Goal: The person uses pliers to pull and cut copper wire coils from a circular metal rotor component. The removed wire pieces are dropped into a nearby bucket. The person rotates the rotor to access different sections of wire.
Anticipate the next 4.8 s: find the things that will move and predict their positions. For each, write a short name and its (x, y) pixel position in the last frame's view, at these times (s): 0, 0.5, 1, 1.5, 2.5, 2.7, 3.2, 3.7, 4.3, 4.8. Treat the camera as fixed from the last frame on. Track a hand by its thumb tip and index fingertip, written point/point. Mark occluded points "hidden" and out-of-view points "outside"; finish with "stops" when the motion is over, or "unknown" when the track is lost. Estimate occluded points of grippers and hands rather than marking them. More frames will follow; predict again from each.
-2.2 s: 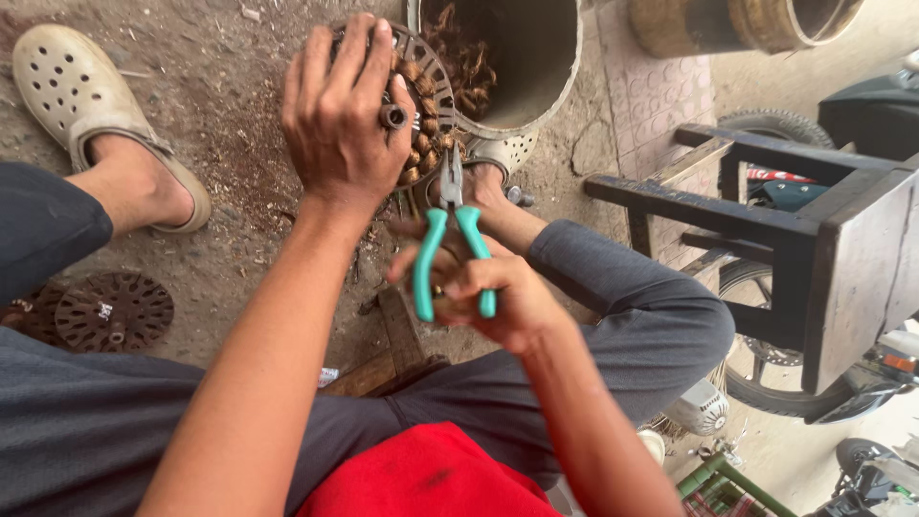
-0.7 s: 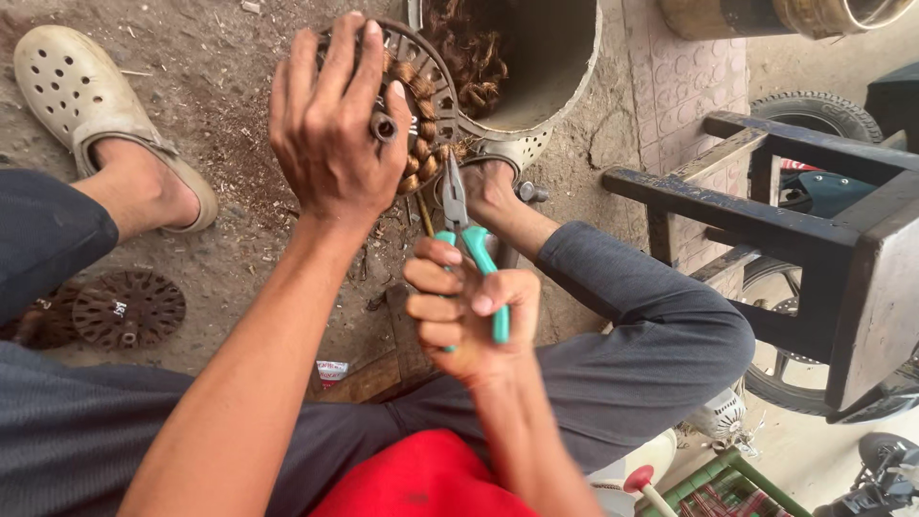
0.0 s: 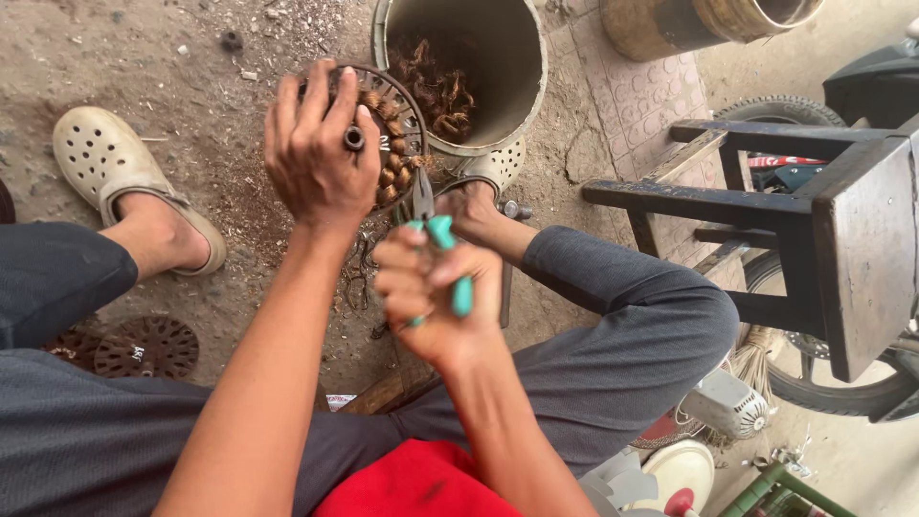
teal-handled needle-nose pliers: (429, 230) (472, 210) (463, 214) (461, 199) (477, 178) (472, 173) (471, 188) (464, 203) (520, 208) (526, 205)
small copper wire coil: (416, 164) (418, 163) (413, 165) (409, 167) (407, 143) (407, 143) (414, 153) (401, 148) (524, 143) (510, 152)
right hand: (444, 275)/(429, 248) (474, 236)/(493, 223) (472, 240)/(460, 190) (463, 226)/(467, 155) (486, 208)/(498, 206) (477, 193)/(479, 208) (458, 203)/(485, 192) (475, 217)/(480, 218) (519, 238)/(512, 232) (521, 231)/(529, 224)

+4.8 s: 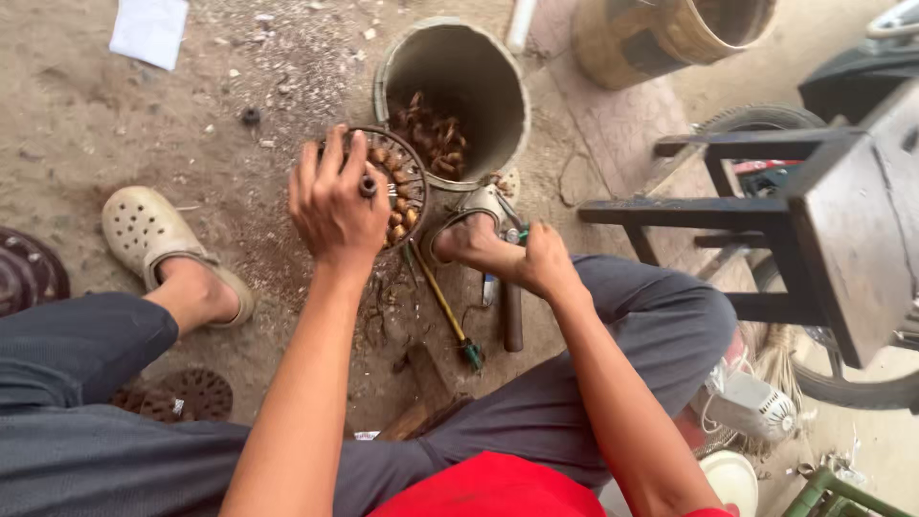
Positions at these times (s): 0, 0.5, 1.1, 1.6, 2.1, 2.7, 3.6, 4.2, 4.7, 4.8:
teal-handled needle-nose pliers: (520, 228) (554, 199) (518, 161) (580, 100) (512, 217) (564, 253) (499, 273) (458, 279) (480, 269) (474, 273)
round metal rotor with copper coils: (362, 187) (357, 191) (367, 205) (395, 187) (386, 195) (384, 197) (389, 193) stops
small copper wire coil: (498, 182) hidden hidden (572, 83) hidden hidden hidden hidden hidden hidden
left hand: (364, 172)/(357, 143) (359, 166)/(352, 139) (344, 169)/(342, 142) (378, 179)/(372, 140) (383, 171)/(378, 143) (388, 173)/(380, 147) (389, 166)/(382, 140) stops
right hand: (519, 253)/(525, 245) (540, 201)/(537, 196) (505, 156)/(517, 170) (558, 94)/(565, 104) (509, 255)/(488, 226) (509, 261)/(532, 240) (488, 312)/(470, 289) (472, 323)/(425, 289) (492, 299)/(462, 282) (492, 301)/(461, 283)

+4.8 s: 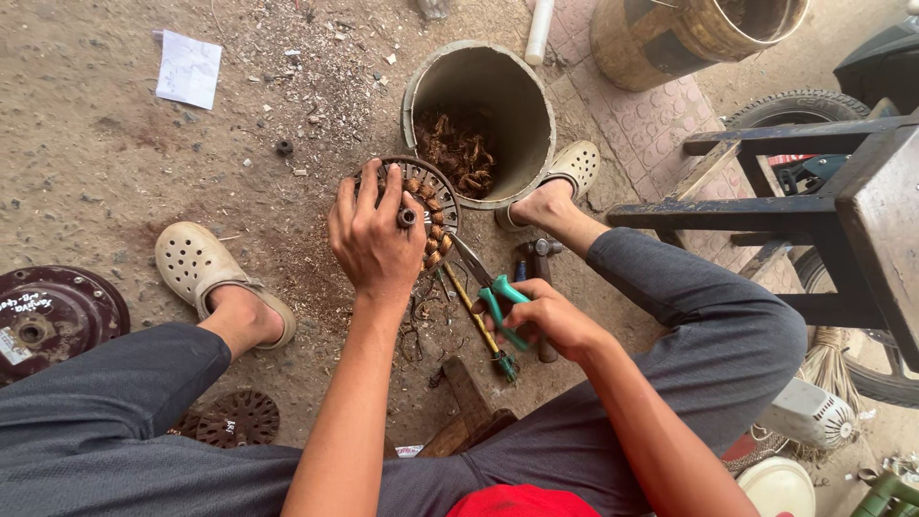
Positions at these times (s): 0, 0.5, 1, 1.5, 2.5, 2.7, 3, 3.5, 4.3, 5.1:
teal-handled needle-nose pliers: (492, 292) (495, 288) (499, 285) (504, 279) (511, 286) (513, 285) (516, 282) (511, 277) (493, 290) (500, 289)
small copper wire coil: hidden hidden hidden hidden (422, 233) (423, 234) (425, 235) (425, 233) (426, 232) (441, 234)
right hand: (512, 319)/(481, 301) (496, 306)/(489, 305) (500, 300)/(499, 298) (507, 297)/(503, 291) (519, 310)/(516, 303) (524, 309)/(523, 305) (531, 306)/(530, 303) (525, 298)/(531, 299) (487, 327)/(477, 293) (501, 315)/(479, 274)

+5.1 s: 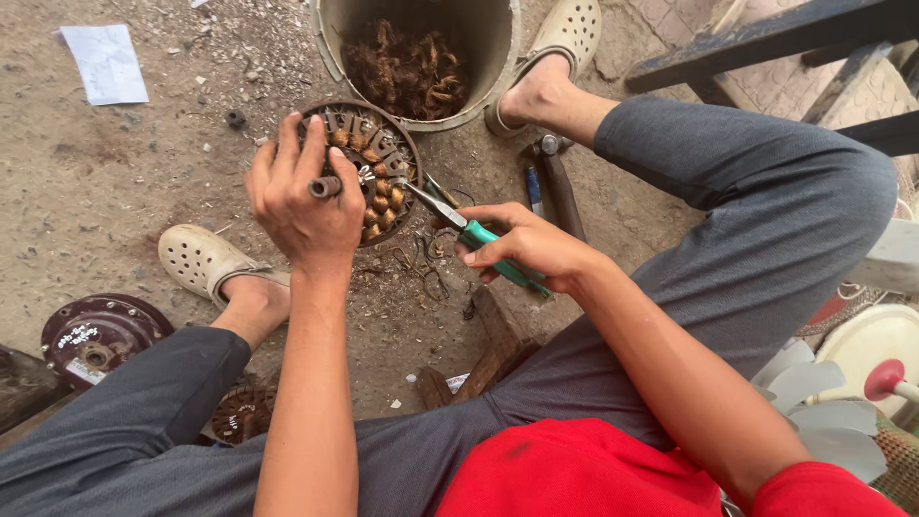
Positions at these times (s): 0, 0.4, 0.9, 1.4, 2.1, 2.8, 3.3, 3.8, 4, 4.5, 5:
teal-handled needle-nose pliers: (468, 230) (463, 233) (462, 217) (463, 219) (468, 201) (480, 174) (488, 205) (484, 201) stops
right hand: (471, 259)/(446, 217) (467, 273)/(450, 212) (478, 243)/(437, 181) (483, 247)/(445, 194) (481, 216)/(450, 182) (473, 203)/(455, 167) (490, 230)/(474, 191) (486, 225)/(469, 182) (485, 223)/(466, 176) (475, 221)/(463, 179) (475, 222)/(467, 183)

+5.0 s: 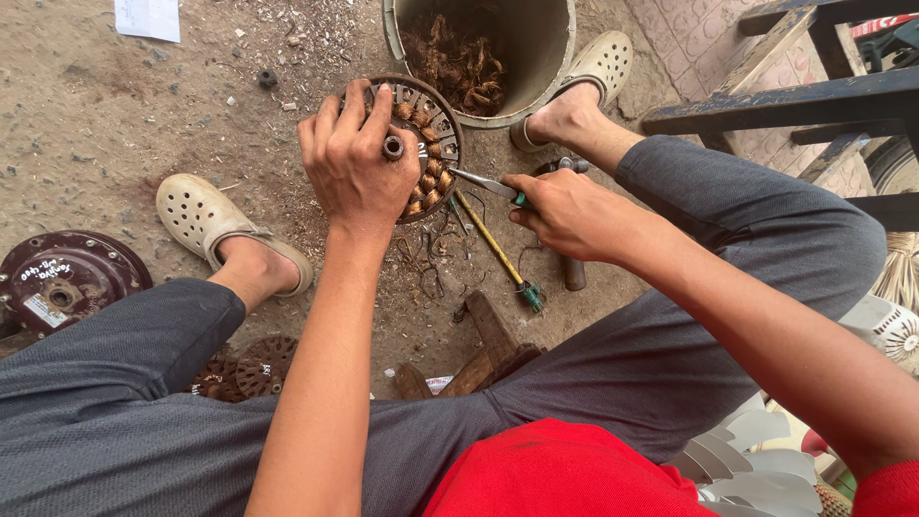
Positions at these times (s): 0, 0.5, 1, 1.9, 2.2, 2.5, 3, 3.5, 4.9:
teal-handled needle-nose pliers: (517, 195) (518, 197) (518, 189) (513, 199) (543, 204) (523, 196) (511, 238) (491, 246) (493, 217)
left hand: (384, 127)/(382, 89) (387, 126)/(383, 89) (389, 128)/(383, 90) (416, 119)/(383, 93) (414, 114)/(383, 94) (412, 114)/(383, 95) (406, 114)/(379, 93) stops
right hand: (512, 217)/(507, 179) (505, 216)/(518, 214) (515, 201)/(524, 194) (506, 230)/(484, 170) (518, 234)/(525, 169) (516, 242)/(501, 174) (512, 286)/(507, 207) (509, 281)/(483, 241) (494, 236)/(509, 218)

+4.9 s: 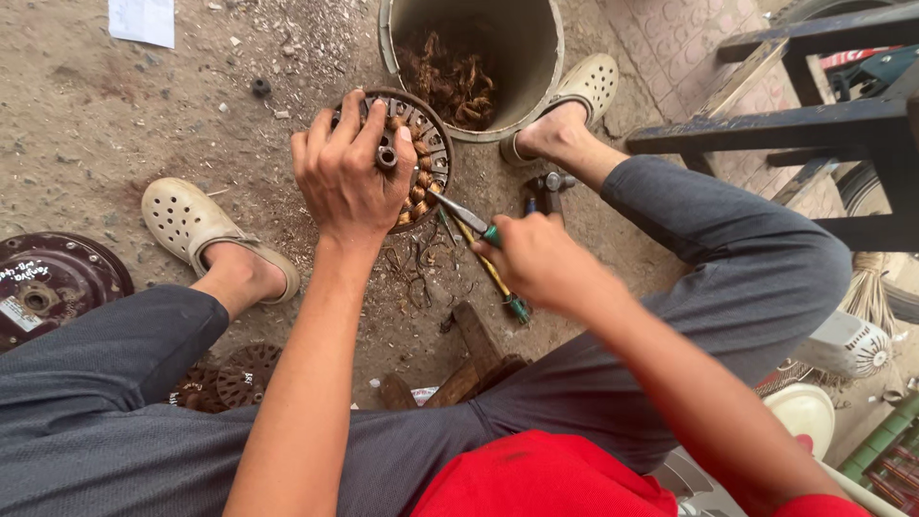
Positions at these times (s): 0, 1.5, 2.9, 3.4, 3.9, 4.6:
teal-handled needle-nose pliers: (488, 231) (482, 241) (483, 231) (473, 255) (455, 275) (462, 267)
small copper wire coil: (425, 180) (415, 182) (423, 197) (441, 190) (444, 205) (439, 202)
left hand: (402, 127)/(375, 102) (372, 138)/(375, 100) (371, 146)/(375, 99) (364, 138)/(370, 92) (372, 146)/(375, 100) (374, 143)/(369, 98)
right hand: (489, 251)/(504, 233) (495, 266)/(464, 266) (504, 247)/(490, 184) (477, 308)/(463, 282) (439, 321)/(412, 286) (469, 321)/(449, 281)

